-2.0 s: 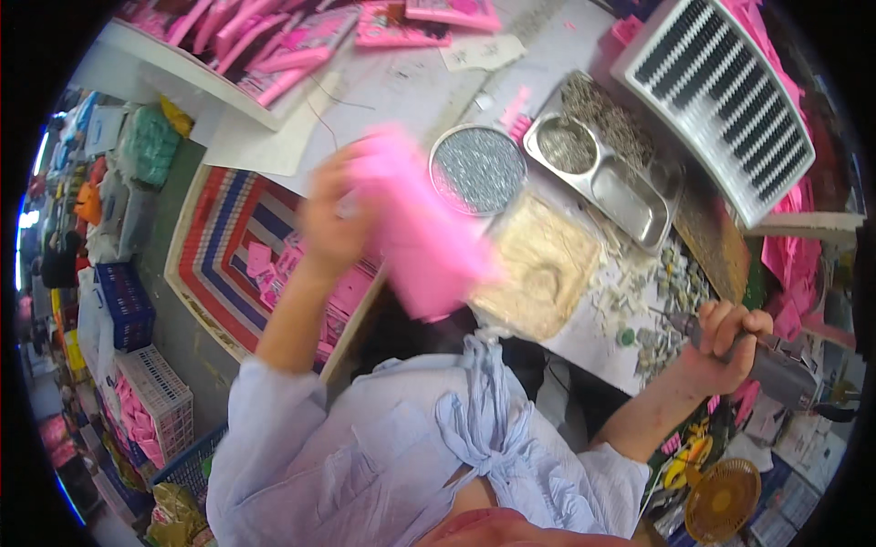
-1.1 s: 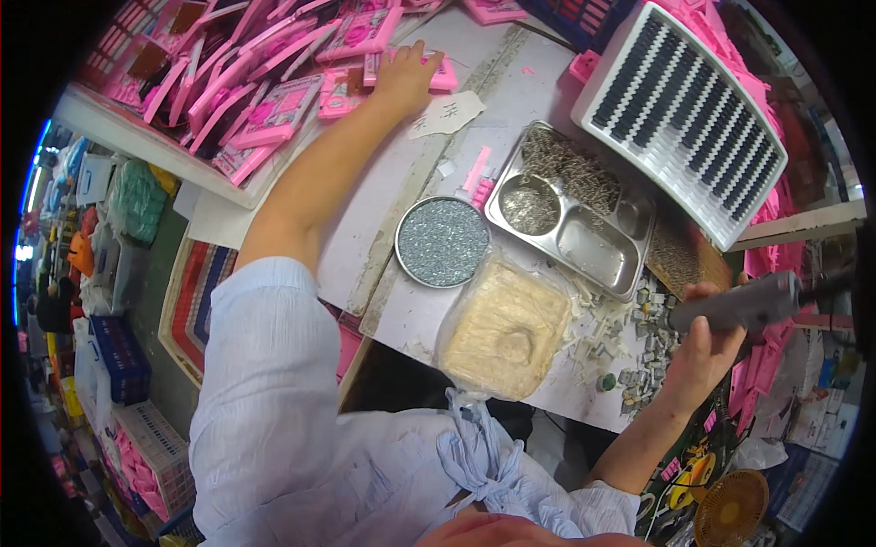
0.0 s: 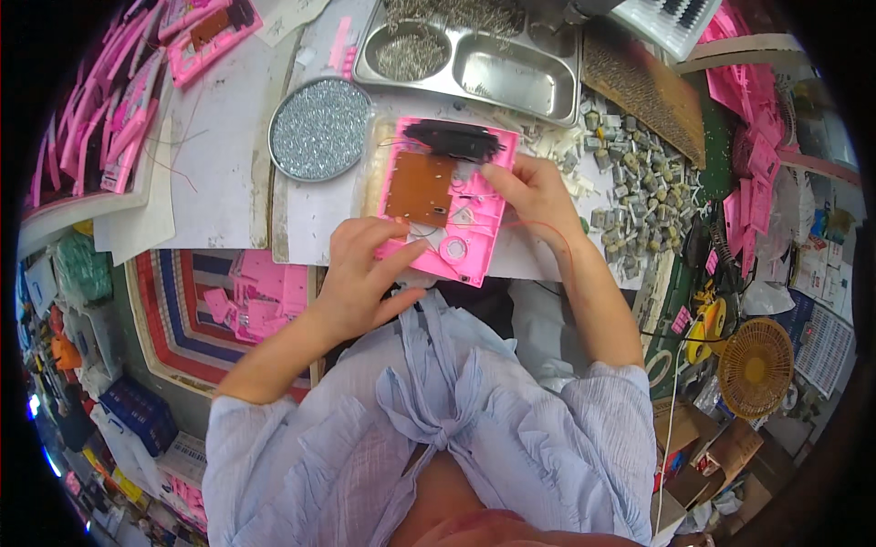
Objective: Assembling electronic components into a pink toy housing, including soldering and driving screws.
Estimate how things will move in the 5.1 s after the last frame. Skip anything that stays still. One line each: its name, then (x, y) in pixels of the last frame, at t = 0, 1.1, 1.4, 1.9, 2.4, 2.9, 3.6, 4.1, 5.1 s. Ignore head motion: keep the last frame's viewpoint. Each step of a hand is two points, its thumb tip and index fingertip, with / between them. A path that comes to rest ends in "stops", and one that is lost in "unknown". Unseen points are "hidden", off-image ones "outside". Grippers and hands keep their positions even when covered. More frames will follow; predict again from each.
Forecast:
pink toy housing with circuit board: (445, 198) (428, 192) (426, 193) (418, 190) (426, 186) (429, 194) stops
small round black speaker: hidden hidden hidden hidden hidden hidden (525, 169) (446, 241) (445, 241)
left hand: (413, 290)/(416, 239) (433, 272)/(443, 246) (439, 300)/(453, 283) (367, 282)/(359, 280) (371, 271)/(373, 259) (372, 276)/(372, 264) (371, 272)/(371, 260) (371, 268)/(371, 257) (526, 78)/(528, 74)
right hand: (483, 168)/(479, 184) (517, 223)/(521, 230) (475, 304)/(472, 273) (394, 264)/(388, 238) (437, 244)/(442, 225) outside (540, 159)/(547, 139) (458, 249)/(457, 236) (601, 203)/(610, 184)

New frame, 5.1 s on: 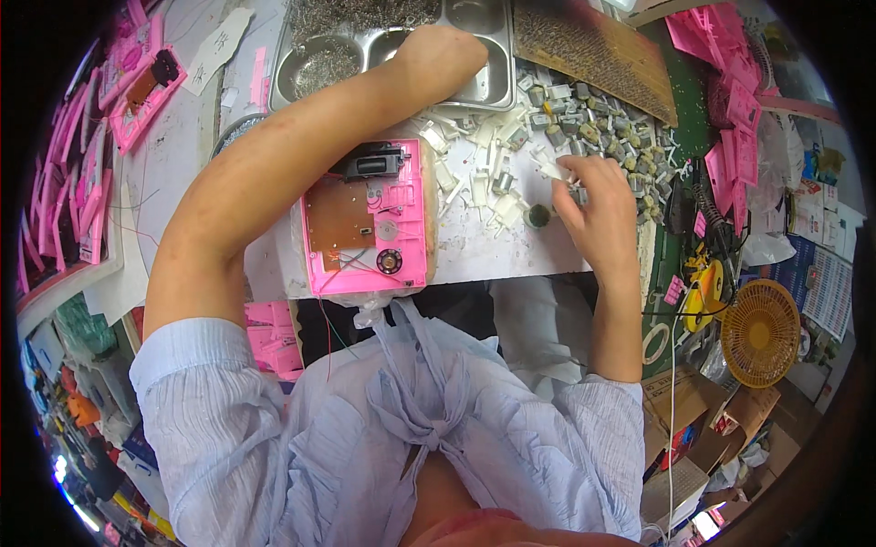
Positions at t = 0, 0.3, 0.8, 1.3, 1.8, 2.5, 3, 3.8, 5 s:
small white plastic part: (552, 168) (493, 253) (411, 285) (474, 277) (491, 258) (407, 232) stops
small metal motor: hidden hidden hidden hidden hidden hidden hidden (567, 155) (570, 254)
left hand: (457, 65)/(459, 59) (421, 190)/(414, 177) (361, 266)/(362, 262) (406, 206)/(398, 197) (391, 244)/(400, 231) (365, 229)/(365, 218) (372, 229)/(371, 218) (359, 226)/(357, 221) (565, 69)/(551, 57)
right hand: (558, 186)/(565, 164) (490, 269)/(496, 236) (424, 300)/(416, 276) (471, 291)/(479, 260) (485, 273)/(495, 243) (432, 245)/(423, 223) (421, 245)/(415, 230) (545, 154)/(553, 139) (560, 277)/(571, 231)

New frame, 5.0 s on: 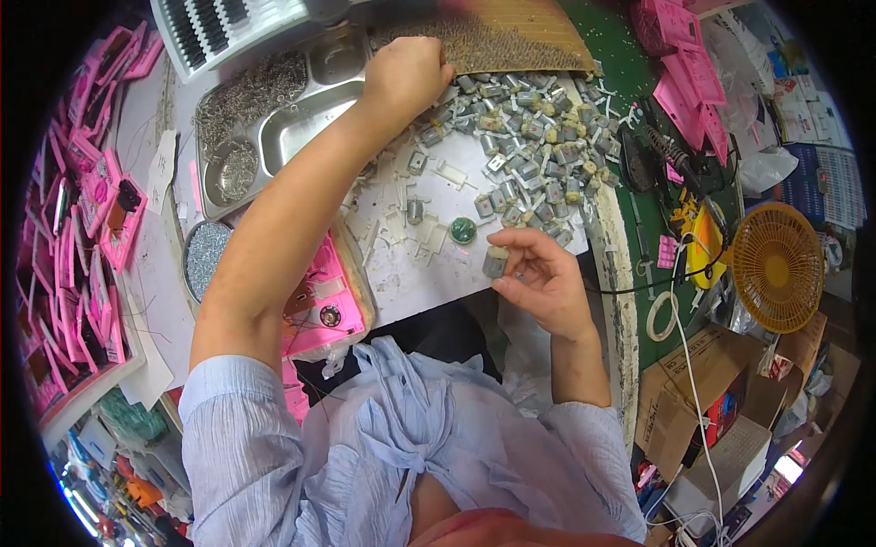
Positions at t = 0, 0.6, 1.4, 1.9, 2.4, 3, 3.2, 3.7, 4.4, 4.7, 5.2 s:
small metal motor: (495, 260) (503, 263) (470, 220) (443, 238) (351, 301) (344, 322) (340, 328) (331, 316) (325, 255) (323, 255) hidden
left hand: (450, 69)/(434, 64) (436, 60)/(422, 62) (434, 95)/(427, 92) (357, 318)/(357, 307) (351, 328)/(335, 305) (341, 337)/(323, 330) (335, 339)/(317, 329) (324, 331)/(306, 326) (277, 275)/(263, 261) (278, 279)/(267, 266) (274, 287)/(263, 276)
right hand: (493, 286)/(488, 236) (501, 288)/(495, 241) (486, 228)/(472, 207) (444, 267)/(432, 220) (363, 320)/(345, 281) (348, 335)/(335, 308) (349, 341)/(331, 319) (354, 329)/(325, 318) (343, 257)/(327, 240) (342, 254)/(330, 238) (291, 267)/(283, 257)

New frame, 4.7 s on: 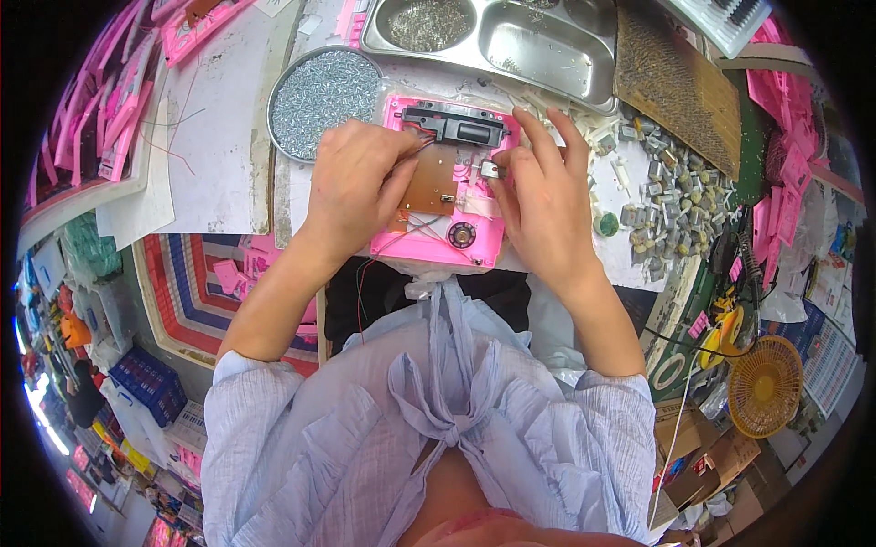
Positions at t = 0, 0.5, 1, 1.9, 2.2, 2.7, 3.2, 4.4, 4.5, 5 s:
black soldering iron: (747, 257) (747, 257) (747, 257) (747, 257) (747, 257) (750, 273) (751, 285) (531, 160) (571, 191) (535, 165)
left hand: (411, 162)/(417, 143) (401, 169)/(408, 150) (412, 186)/(426, 157) (479, 172)/(483, 156) (482, 169)/(483, 158) (458, 165)/(464, 161) (445, 169)/(446, 166) (475, 171)/(473, 165) (472, 177)/(472, 170) (473, 187)/(474, 178)
right hand: (502, 180)/(506, 158) (451, 161)/(452, 145) (462, 173)/(461, 160) (503, 178)/(510, 168) (515, 180)/(529, 169) (722, 338)/(719, 322) (759, 303)/(757, 298) (493, 183)/(530, 148) (523, 201)/(565, 172) (490, 188)/(527, 151)

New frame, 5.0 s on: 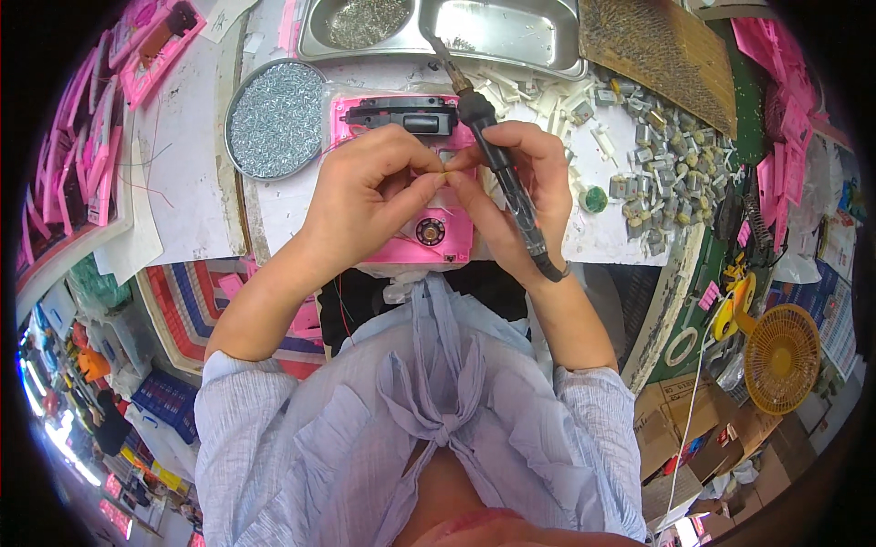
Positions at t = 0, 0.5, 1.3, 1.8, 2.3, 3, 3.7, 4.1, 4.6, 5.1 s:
black soldering iron: (490, 148) (506, 143) (570, 237) (549, 237) (529, 255) (557, 246) (536, 249) (566, 243) (583, 229) (567, 222)
right hand: (451, 179)/(482, 133) (458, 172)/(493, 135) (555, 246)/(574, 222) (529, 246)/(547, 225) (514, 258)/(517, 249) (536, 251)/(552, 238) (515, 253)/(525, 239) (539, 253)/(558, 237) (543, 243)/(566, 223) (532, 239)/(551, 218)

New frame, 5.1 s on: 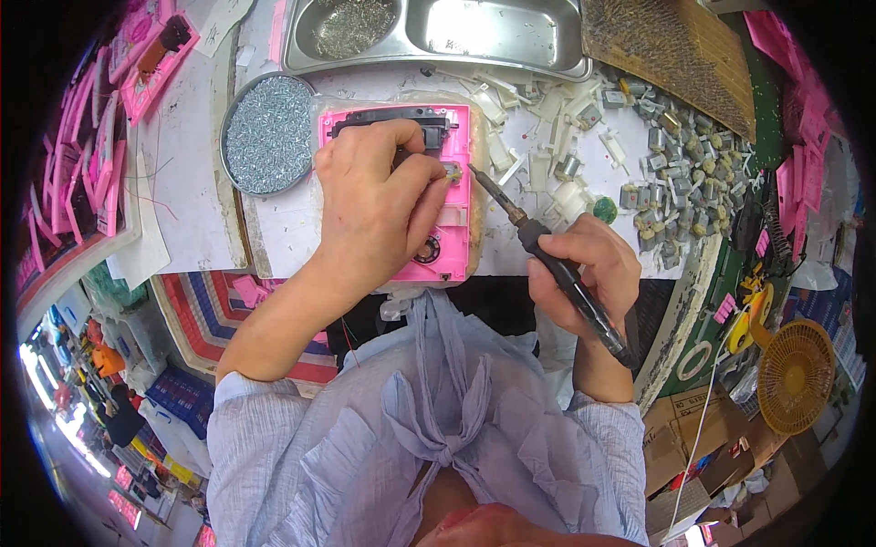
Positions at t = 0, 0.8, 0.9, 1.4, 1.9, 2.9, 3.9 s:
black soldering iron: (550, 257) (540, 255) (539, 254) (553, 256) (574, 252) (455, 126) (441, 148)
left hand: (434, 185)/(434, 169) (439, 179)/(438, 165) (441, 178)/(438, 165) (445, 178)/(440, 165) (355, 174)/(330, 143) (396, 160)/(397, 152) (393, 164)/(392, 161)
right hand: (532, 256)/(550, 236) (523, 253)/(537, 237) (523, 253)/(534, 239) (537, 255)/(547, 242) (552, 252)/(571, 234) (410, 161)/(411, 89) (417, 173)/(400, 121)

